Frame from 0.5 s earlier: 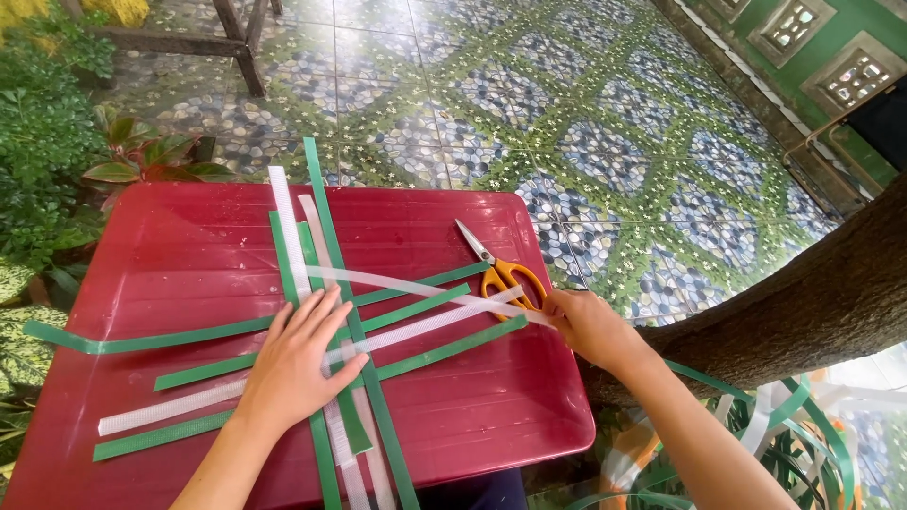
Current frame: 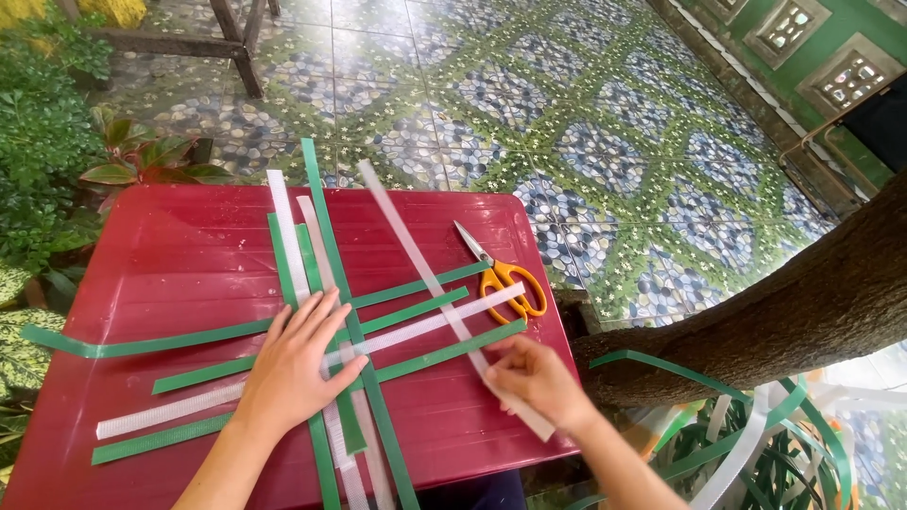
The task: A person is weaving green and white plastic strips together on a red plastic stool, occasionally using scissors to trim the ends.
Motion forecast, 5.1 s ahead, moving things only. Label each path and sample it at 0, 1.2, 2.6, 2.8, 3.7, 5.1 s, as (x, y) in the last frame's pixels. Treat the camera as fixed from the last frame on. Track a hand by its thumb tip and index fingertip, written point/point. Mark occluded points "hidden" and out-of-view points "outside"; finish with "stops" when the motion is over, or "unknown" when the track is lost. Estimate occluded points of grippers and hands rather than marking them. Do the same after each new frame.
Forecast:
translucent white plastic strip: (451, 312) (423, 332) (424, 328) (426, 326) (454, 324) (454, 317)
right hand: (491, 378)/(485, 361) (457, 397)/(456, 368) (408, 271)/(416, 256) (420, 265)/(425, 250) (493, 276)/(505, 270) (491, 270)/(472, 272)

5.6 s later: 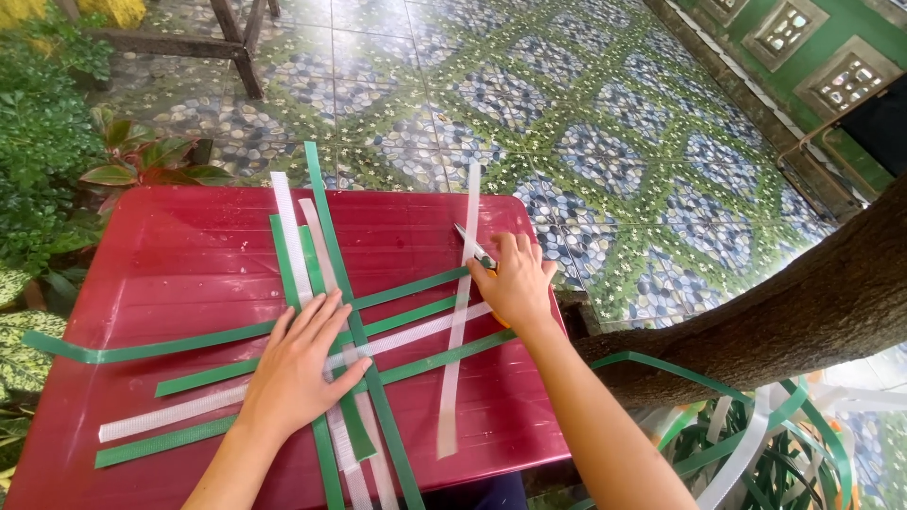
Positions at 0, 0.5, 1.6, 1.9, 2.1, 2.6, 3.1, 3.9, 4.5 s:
translucent white plastic strip: (459, 316) (439, 327) (374, 345) (373, 344) (382, 343) (452, 326) (452, 325) (428, 344) (446, 333)
right hand: (468, 264)/(493, 255) (424, 332)/(446, 333) (374, 361)/(401, 368) (372, 355)/(401, 367) (383, 352)/(405, 357) (447, 327)/(462, 315) (453, 329)/(458, 319) (429, 337)/(427, 328) (448, 337)/(453, 331)

